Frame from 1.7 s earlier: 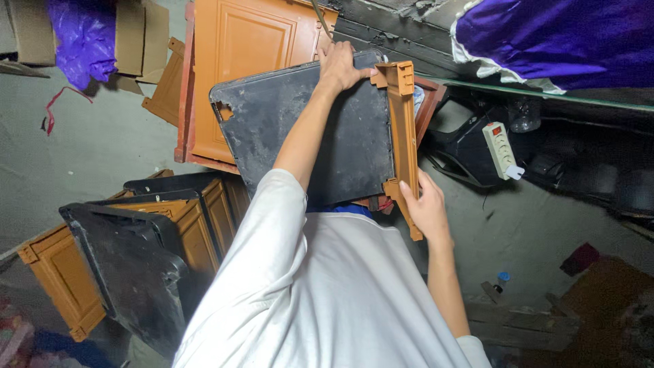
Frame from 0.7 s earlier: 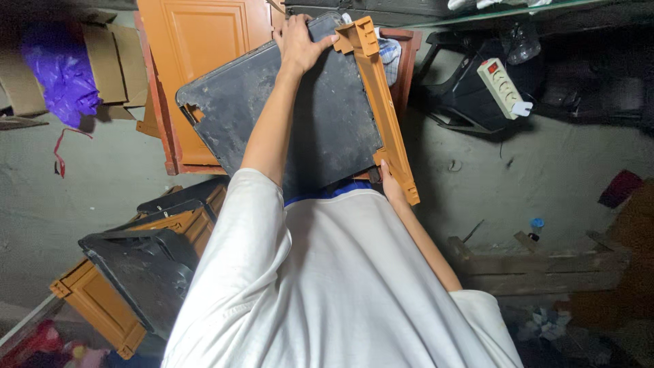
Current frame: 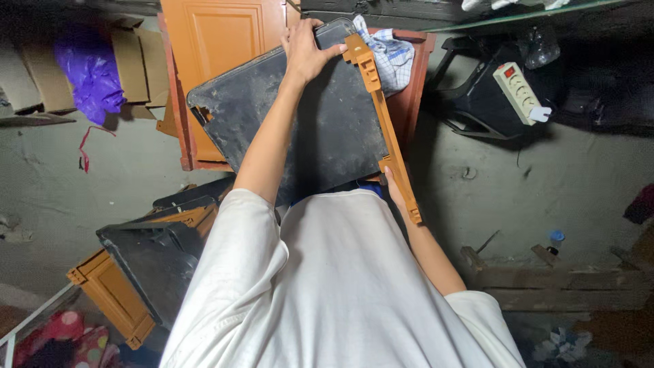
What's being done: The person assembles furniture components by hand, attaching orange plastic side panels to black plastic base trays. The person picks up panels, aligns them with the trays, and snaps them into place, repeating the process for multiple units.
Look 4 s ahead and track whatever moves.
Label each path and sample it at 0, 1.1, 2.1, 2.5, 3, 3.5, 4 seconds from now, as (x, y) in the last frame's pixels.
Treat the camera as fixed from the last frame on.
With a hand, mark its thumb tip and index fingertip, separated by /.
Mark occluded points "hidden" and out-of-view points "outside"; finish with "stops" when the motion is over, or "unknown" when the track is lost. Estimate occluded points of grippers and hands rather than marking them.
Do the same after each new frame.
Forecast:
black plastic base tray: (296, 121) (293, 117) (289, 117) (288, 113) (280, 117) (267, 109) (267, 108)
orange plastic side panel: (384, 125) (381, 129) (380, 125) (382, 125) (369, 119) stops
left hand: (344, 50)/(319, 24) (338, 51)/(312, 19) (336, 50)/(309, 23) (336, 51)/(309, 22) (330, 48)/(304, 18) (329, 52)/(304, 15) (330, 49)/(303, 11)
right hand: (386, 167)/(387, 161) (382, 164)/(386, 153) (379, 164)/(383, 159) (389, 170)/(398, 160) (398, 89)/(381, 81) (347, 48)/(342, 40) (350, 48)/(345, 40)

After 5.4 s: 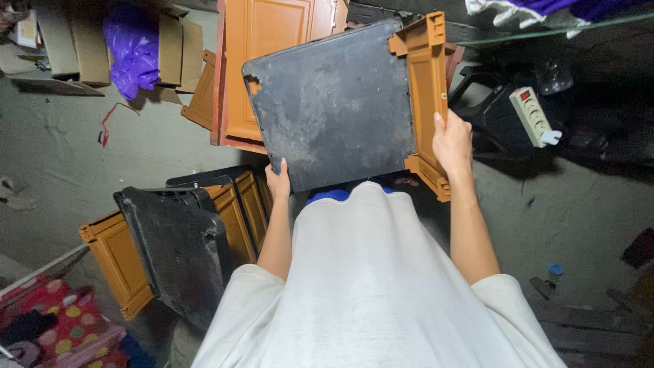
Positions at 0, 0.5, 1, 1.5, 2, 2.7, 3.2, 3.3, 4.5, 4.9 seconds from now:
black plastic base tray: (335, 110) (361, 121) (391, 129) (388, 134) (378, 124) (270, 121) stops
orange plastic side panel: (428, 104) (462, 149) (480, 174) (471, 168) (464, 155) (298, 184) stops
left hand: (284, 161)/(274, 163) (295, 152)/(283, 152) (324, 147)/(306, 138) (324, 170)/(314, 156) (319, 174)/(307, 157) (322, 234)/(322, 226) (266, 321)/(250, 311) (258, 331)/(240, 322) (127, 350)/(102, 346) (96, 331)/(71, 323)
right hand: (438, 116)/(437, 112) (468, 160)/(466, 162) (481, 185)/(480, 188) (471, 181)/(470, 182) (463, 168)/(463, 171) (440, 220)/(439, 211) (337, 312)/(344, 287) (331, 327)/(339, 301) (141, 340)/(131, 313) (119, 322)/(108, 298)

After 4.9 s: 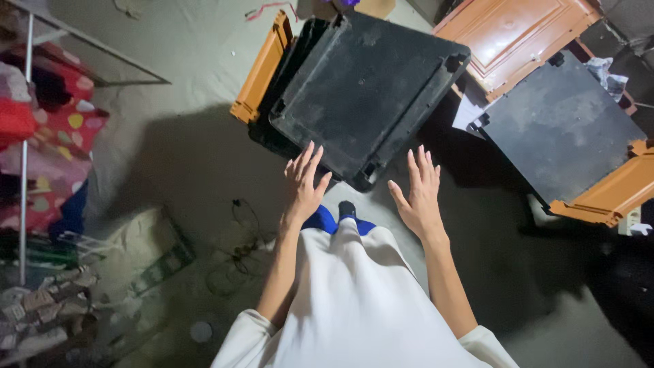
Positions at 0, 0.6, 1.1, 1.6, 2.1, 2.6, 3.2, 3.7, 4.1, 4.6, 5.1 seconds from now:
orange plastic side panel: (376, 7) (376, 7) (376, 7) (376, 7) (376, 7) (376, 7) (376, 7) (376, 7) (376, 7) (376, 7) (394, 19)
left hand: (330, 175)/(320, 148) (319, 129)/(320, 100) (310, 107)/(310, 76) (259, 55)/(264, 23) (203, 2)/outside outside outside outside outside outside (371, 15)/(382, 10)
right hand: (389, 184)/(411, 151) (375, 152)/(404, 127) (372, 134)/(403, 113) (311, 90)/(344, 76) (254, 47)/(287, 35) outside outside outside outside/(377, 2) (384, 18)/(377, 30) (376, 33)/(371, 33)

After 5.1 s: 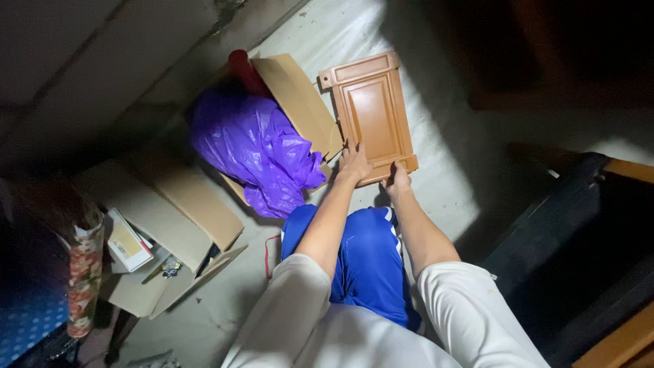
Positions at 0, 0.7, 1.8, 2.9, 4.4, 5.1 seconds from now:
orange plastic side panel: (372, 118) (369, 113) (435, 262) (638, 237) outside outside
left hand: (373, 163)/(361, 138) (325, 178)/(306, 162) (419, 350)/(420, 335) outside outside outside
right hand: (397, 154)/(393, 158) (396, 167)/(397, 167) outside outside outside outside

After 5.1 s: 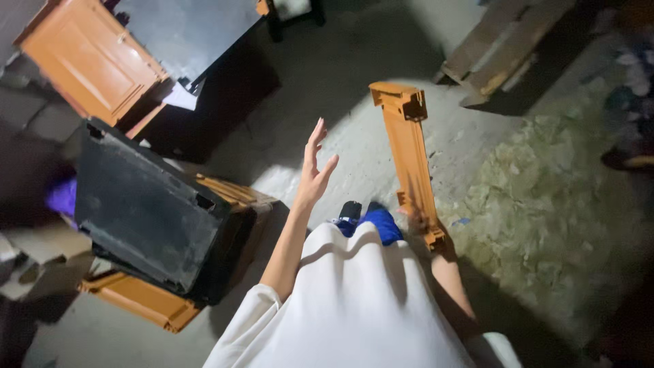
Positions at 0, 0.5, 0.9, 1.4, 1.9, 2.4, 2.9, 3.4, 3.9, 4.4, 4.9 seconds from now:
orange plastic side panel: (409, 164) (394, 119) (359, 124) (298, 80) (218, 63) (172, 54) outside outside (100, 11) (113, 18) (115, 16)
left hand: (337, 158)/(321, 122) (287, 132)/(286, 105) (275, 155)/(284, 144) (261, 137)/(256, 133) (218, 137)/(213, 135) (175, 140)/(171, 140) (104, 49)/(115, 46) outside (104, 30)/(80, 16) (133, 44)/(106, 26) (132, 40)/(105, 21)
right hand: (426, 232)/(413, 231) (428, 127)/(420, 142) (407, 80)/(403, 92) (339, 4)/outside outside outside outside outside (173, 12)/outside outside (213, 2)/(214, 2)

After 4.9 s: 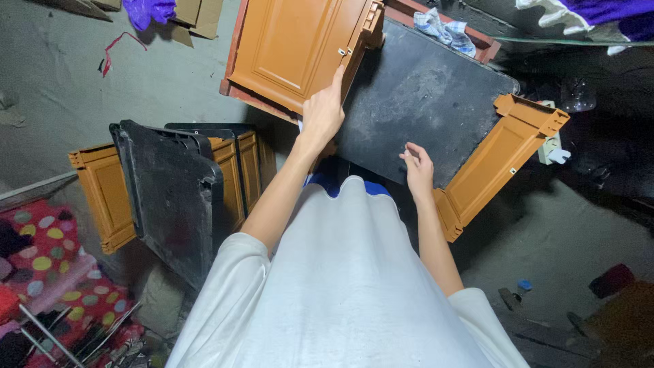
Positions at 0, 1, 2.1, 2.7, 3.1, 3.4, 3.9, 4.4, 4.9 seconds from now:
orange plastic side panel: (349, 74) (369, 81) (376, 82) (371, 83) (367, 82) (369, 81) (368, 63) (367, 68) (367, 69)
left hand: (332, 101)/(339, 64) (360, 156)/(346, 131) (352, 166)/(341, 146) (358, 167)/(346, 147) (355, 165)/(344, 145) (354, 161)/(342, 142) (353, 132)/(339, 124) (348, 119)/(347, 134) (347, 117)/(345, 134)
right hand: (407, 151)/(407, 143) (407, 14)/(410, 6) (417, 17)/(423, 6) (420, 13)/(423, 4) (412, 6)/outside (413, 5)/outside outside outside outside

